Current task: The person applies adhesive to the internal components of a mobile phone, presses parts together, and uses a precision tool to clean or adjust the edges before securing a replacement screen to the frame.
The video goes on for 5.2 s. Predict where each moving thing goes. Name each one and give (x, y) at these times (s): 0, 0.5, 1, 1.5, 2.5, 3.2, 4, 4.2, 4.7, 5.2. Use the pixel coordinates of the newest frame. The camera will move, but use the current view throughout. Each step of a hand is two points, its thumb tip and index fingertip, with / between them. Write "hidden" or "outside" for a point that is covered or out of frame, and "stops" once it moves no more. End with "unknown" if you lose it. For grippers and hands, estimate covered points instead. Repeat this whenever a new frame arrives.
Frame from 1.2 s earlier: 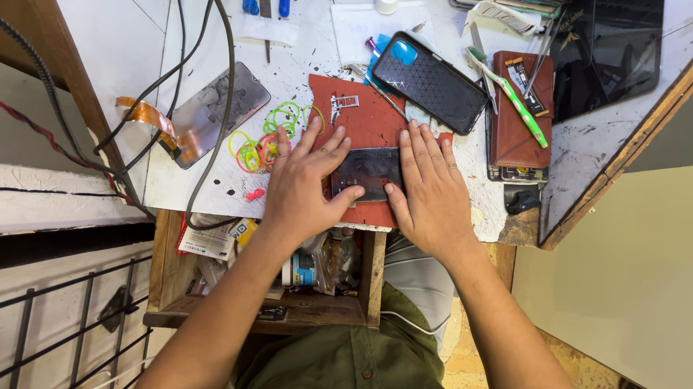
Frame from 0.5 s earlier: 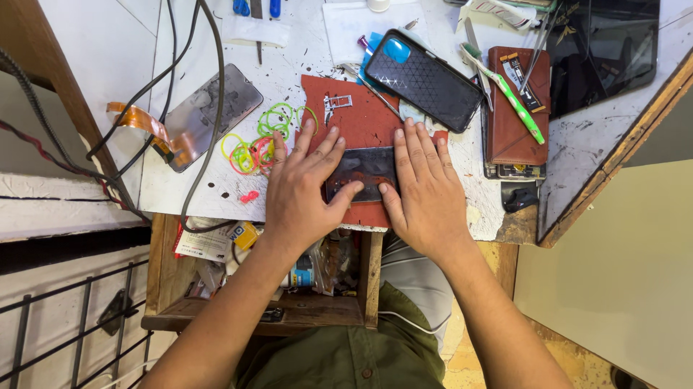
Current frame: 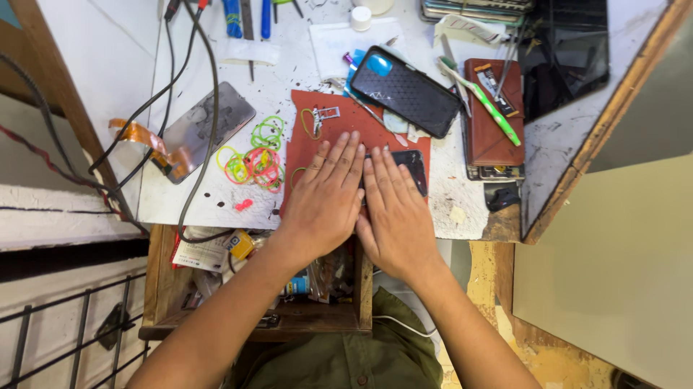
black smartphone: (370, 176) (377, 173) (366, 178) (366, 187) (258, 164) (261, 160) (301, 179) (319, 196) (394, 238) (383, 264)
SIM card tray: (329, 112) (329, 112) (329, 112) (329, 112) (325, 106) (311, 213) hidden hidden hidden hidden
left hand: (361, 192)/(357, 146) (371, 197)/(366, 144) (355, 222)/(348, 153) (342, 229)/(345, 189) (251, 176)/(263, 158) (256, 174)/(266, 159) (291, 193)/(304, 168) (313, 211)/(329, 188) (373, 269)/(359, 255) (361, 288)/(349, 270)
right hand: (358, 211)/(374, 157) (361, 211)/(395, 145) (366, 225)/(390, 161) (383, 225)/(383, 166) (330, 109)/(334, 102) (327, 213)/(318, 204) (338, 235)/(341, 228) (362, 219)/(356, 216) (428, 234)/(426, 213) (410, 270)/(414, 254)

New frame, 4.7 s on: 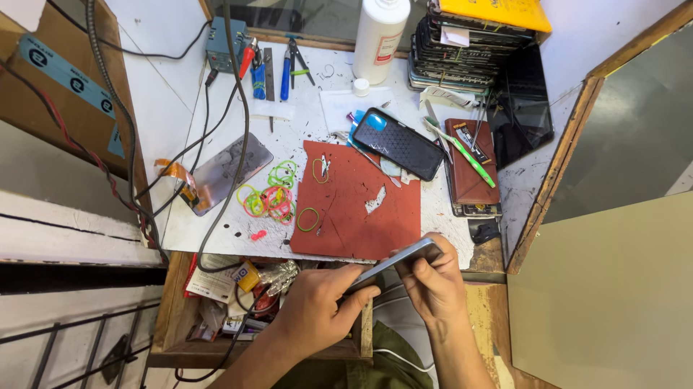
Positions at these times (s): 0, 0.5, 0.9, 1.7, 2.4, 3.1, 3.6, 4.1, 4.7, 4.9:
black smartphone: (392, 266) (383, 291) (353, 335) (396, 289) (357, 304) (388, 244) (366, 298) (361, 313) (364, 307) (406, 253)
yellow-green rubber band: (309, 219) (309, 219) (309, 219) (318, 273) (354, 290) (373, 258) (356, 299) (347, 317) (348, 312) (399, 251)
left hand: (375, 291)/(362, 281) (364, 309)/(353, 295) (372, 263)/(364, 260) (322, 244)/(320, 240) (372, 267)/(375, 219) (349, 256)/(364, 227) (325, 248)/(341, 255) (323, 230)/(338, 262) (321, 232)/(337, 257) (351, 256)/(359, 237)
right hand: (421, 263)/(418, 246) (407, 299)/(410, 284) (367, 361)/(343, 308) (394, 326)/(416, 237) (357, 333)/(360, 257) (389, 274)/(441, 200) (370, 337)/(362, 256) (368, 354)/(356, 272) (365, 346)/(363, 262) (392, 289)/(430, 213)

